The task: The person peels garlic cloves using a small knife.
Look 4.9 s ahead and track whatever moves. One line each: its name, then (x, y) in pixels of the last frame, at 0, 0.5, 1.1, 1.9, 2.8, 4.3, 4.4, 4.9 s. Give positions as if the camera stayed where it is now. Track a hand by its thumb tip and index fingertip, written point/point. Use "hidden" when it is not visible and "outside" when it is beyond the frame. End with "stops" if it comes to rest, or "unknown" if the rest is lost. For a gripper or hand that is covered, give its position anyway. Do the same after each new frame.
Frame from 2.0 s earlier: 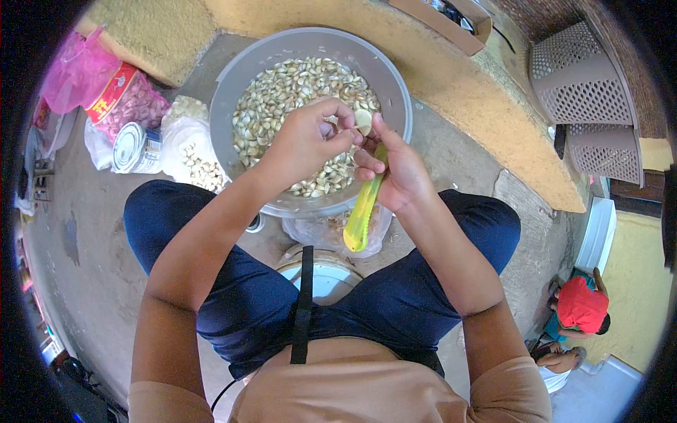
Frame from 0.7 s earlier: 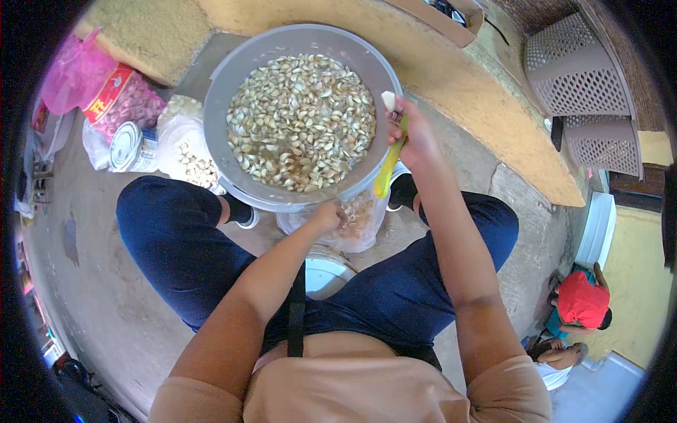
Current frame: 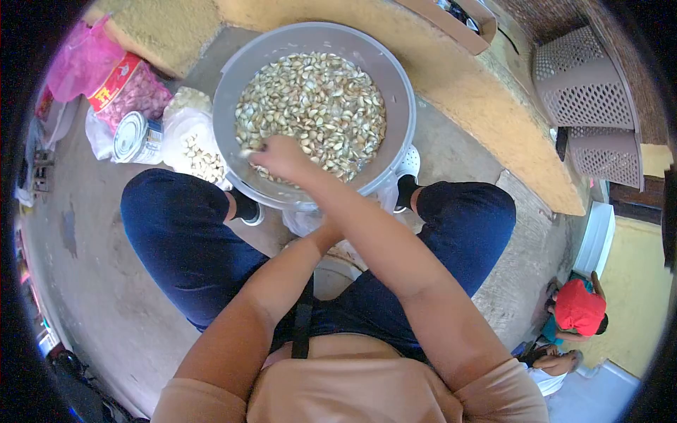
small knife with yellow-green handle: (375, 173) (352, 169) (377, 152) (384, 120) (374, 120) (381, 76) (385, 73) (389, 61)
left hand: (368, 220)/(370, 211) (345, 230)/(350, 224) (348, 201)/(347, 196) (311, 163)/(310, 160) (331, 184)/(328, 170) (333, 63)/(354, 65) (330, 59)/(354, 62) (327, 53)/(354, 58)
right hand: (251, 157)/(266, 160) (309, 142)/(316, 143) (383, 174)/(380, 156) (386, 132)/(392, 123) (377, 127)/(379, 116) (350, 71)/(356, 67) (352, 69)/(355, 66) (364, 59)/(358, 42)

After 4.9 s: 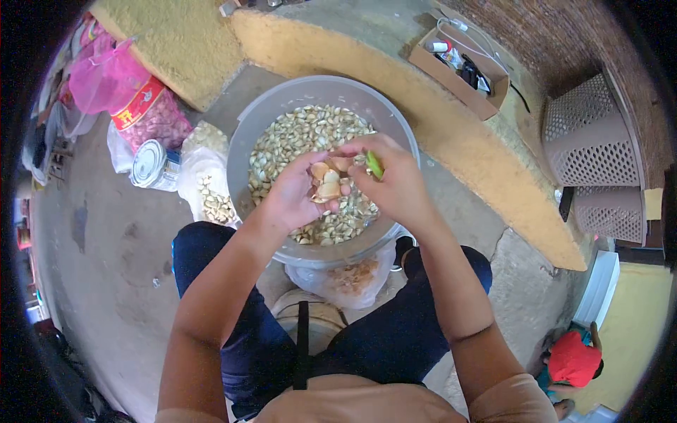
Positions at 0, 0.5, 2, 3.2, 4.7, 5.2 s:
small knife with yellow-green handle: (377, 169) (360, 161) (380, 174) (345, 184) (375, 213) (368, 208)
handful of garlic cloves: (327, 181) (307, 190) (323, 169) (285, 190) (309, 236) (299, 240)
garlic clove: (342, 164) (323, 159) (347, 175) (308, 175) (331, 205) (314, 206)
left hand: (322, 151)/(348, 157) (304, 158)/(321, 164) (346, 181)/(339, 175) (308, 182)/(310, 167) (328, 209)/(338, 201) (306, 205)/(319, 215)
right hand: (353, 168)/(349, 148) (329, 164)/(325, 151) (353, 174)/(360, 176) (318, 183)/(327, 180) (338, 208)/(343, 201) (334, 198)/(341, 198)

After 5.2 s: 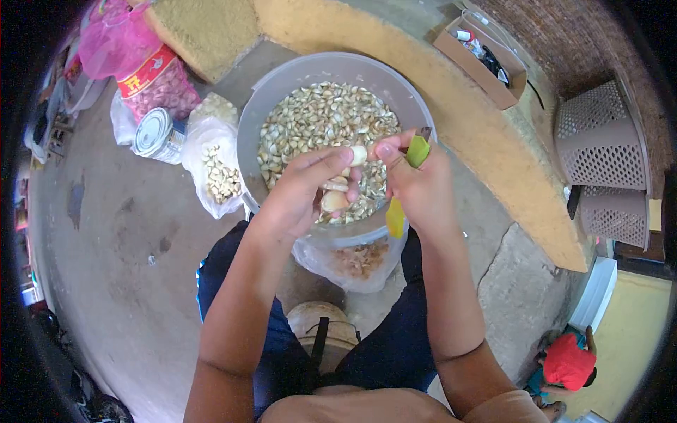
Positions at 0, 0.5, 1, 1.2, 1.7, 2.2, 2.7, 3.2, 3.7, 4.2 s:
small knife with yellow-green handle: (413, 165) (411, 164) (397, 183) (398, 184) (357, 221) (374, 199) (389, 170) (401, 167) (393, 167) (395, 163)
handful of garlic cloves: (335, 194) (337, 184) (320, 183) (309, 163) (301, 156) (308, 165) (339, 184) stops
garlic clove: (357, 155) (363, 146) (349, 146) (328, 121) (311, 117) (321, 126) (361, 145) (361, 148) (361, 152) (364, 146)
left hand: (349, 153)/(360, 168) (364, 149)/(364, 151) (343, 143)/(353, 153) (316, 113)/(342, 130) (297, 105)/(322, 126) (306, 109)/(322, 141) (351, 134)/(369, 158) (351, 134)/(363, 160) (350, 137)/(363, 168) (363, 152)/(366, 156)
right hand: (377, 151)/(383, 153) (371, 154)/(376, 140) (374, 142)/(366, 149) (375, 142)/(369, 153) (362, 229)/(360, 221) (368, 202)/(373, 198) (360, 164)/(371, 137) (365, 163)/(369, 143) (372, 163)/(370, 140) (371, 165)/(372, 138)

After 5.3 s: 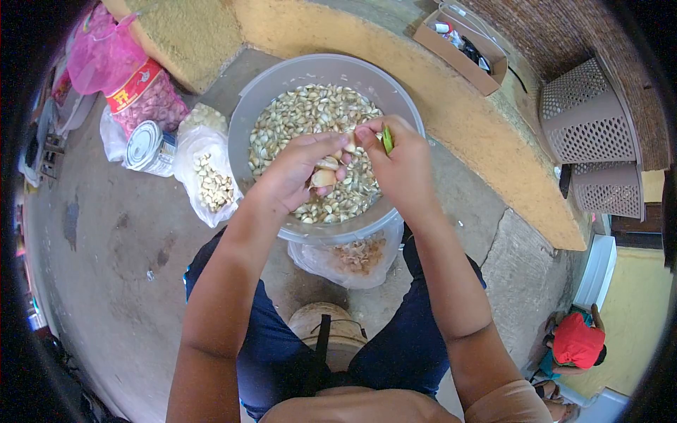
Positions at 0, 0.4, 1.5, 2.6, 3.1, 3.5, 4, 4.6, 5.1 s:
small knife with yellow-green handle: (388, 144) (378, 146) (378, 198) (382, 153) (387, 149) (410, 153) (405, 156) (382, 153) (393, 169)
handful of garlic cloves: (326, 170) (330, 178) hidden (308, 158) (329, 165) (326, 160) (322, 130) (322, 137) (327, 145)
garlic clove: (350, 141) (349, 141) (169, 136) hidden hidden hidden hidden hidden hidden
garlic clove: hidden hidden hidden hidden (350, 142) (369, 122) (367, 125) (357, 130) (362, 145)
left hand: (344, 137)/(349, 146) (354, 149)/(352, 153) (172, 140)/(157, 138) (320, 119)/(336, 128) (346, 118)/(362, 126) (352, 122)/(358, 118) (350, 134)/(347, 132) (339, 139)/(332, 136) (347, 155)/(339, 150)
right hand: (361, 133)/(370, 133) (359, 140)/(364, 132) (375, 204)/(381, 200) (356, 152)/(362, 145) (358, 151)/(364, 132) (378, 127)/(379, 125) (376, 130)/(378, 128) (362, 137)/(364, 127) (368, 146)/(365, 158)

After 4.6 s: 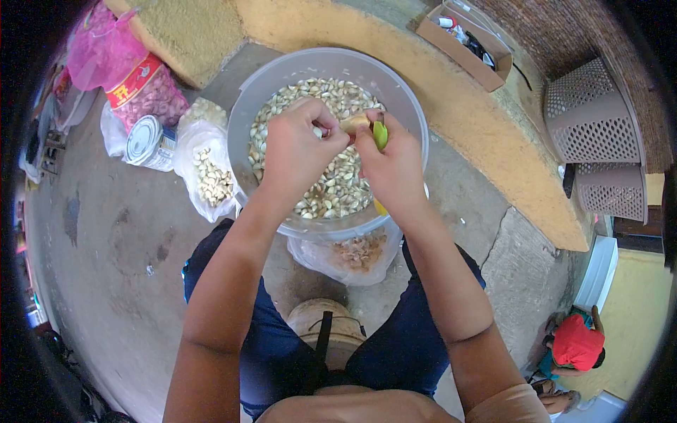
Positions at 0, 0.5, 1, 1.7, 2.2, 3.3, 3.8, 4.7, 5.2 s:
small knife with yellow-green handle: (381, 148) (393, 164) (399, 164) (385, 164) (390, 163) (391, 156) (399, 154) (392, 160) (388, 161)
handful of garlic cloves: (318, 131) (324, 139) (324, 135) (316, 130) (308, 149) (309, 150) (312, 127) (315, 144) (313, 142)
garlic clove: (355, 124) (360, 140) (360, 144) (350, 139) (355, 135) (356, 131) (365, 129) (360, 143) (355, 145)
left hand: (336, 133)/(329, 130) (345, 150)/(336, 144) (345, 146)/(343, 142) (338, 136)/(334, 136) (323, 121)/(327, 122) (336, 127)/(336, 124) (343, 128)/(342, 123) (337, 147)/(339, 141) (335, 147)/(337, 137)
right hand: (360, 131)/(363, 121) (366, 140)/(363, 152) (366, 142)/(357, 144) (347, 148)/(347, 140) (354, 151)/(348, 131) (353, 140)/(352, 131) (364, 136)/(363, 124) (357, 148)/(352, 145) (352, 152)/(348, 150)

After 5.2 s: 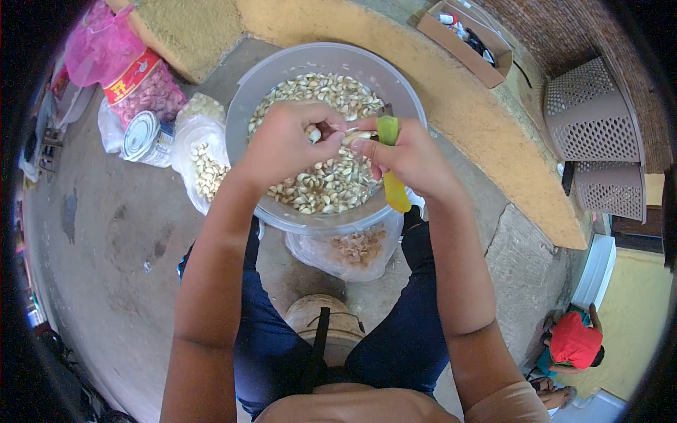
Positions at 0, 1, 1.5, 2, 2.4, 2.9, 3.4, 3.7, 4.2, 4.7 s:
small knife with yellow-green handle: (390, 153) (387, 154) (393, 157) (389, 154) (385, 141) (387, 143) (383, 143) (391, 137) (386, 133) (384, 162)
handful of garlic cloves: (314, 134) (326, 141) (316, 125) (316, 145) (325, 130) (321, 126) (318, 119) (324, 142) (317, 117) (323, 123)
garlic clove: (357, 137) (358, 143) (358, 131) (357, 134) (360, 135) (355, 131) (349, 124) (357, 115) (355, 117) (363, 121)
left hand: (336, 140)/(338, 129) (337, 146)/(334, 139) (338, 129)/(338, 125) (331, 114)/(336, 120) (358, 139)/(346, 127) (348, 127)/(344, 122) (340, 114)/(336, 113) (340, 113)/(340, 116) (345, 119)/(341, 120) (346, 125)/(342, 118)
right hand: (354, 145)/(349, 142) (352, 151)/(352, 140) (355, 147)/(352, 127) (357, 140)/(349, 130) (358, 147)/(364, 137) (353, 147)/(360, 133) (352, 136)/(355, 129) (363, 128)/(365, 123) (358, 129)/(364, 118) (360, 125)/(357, 129)

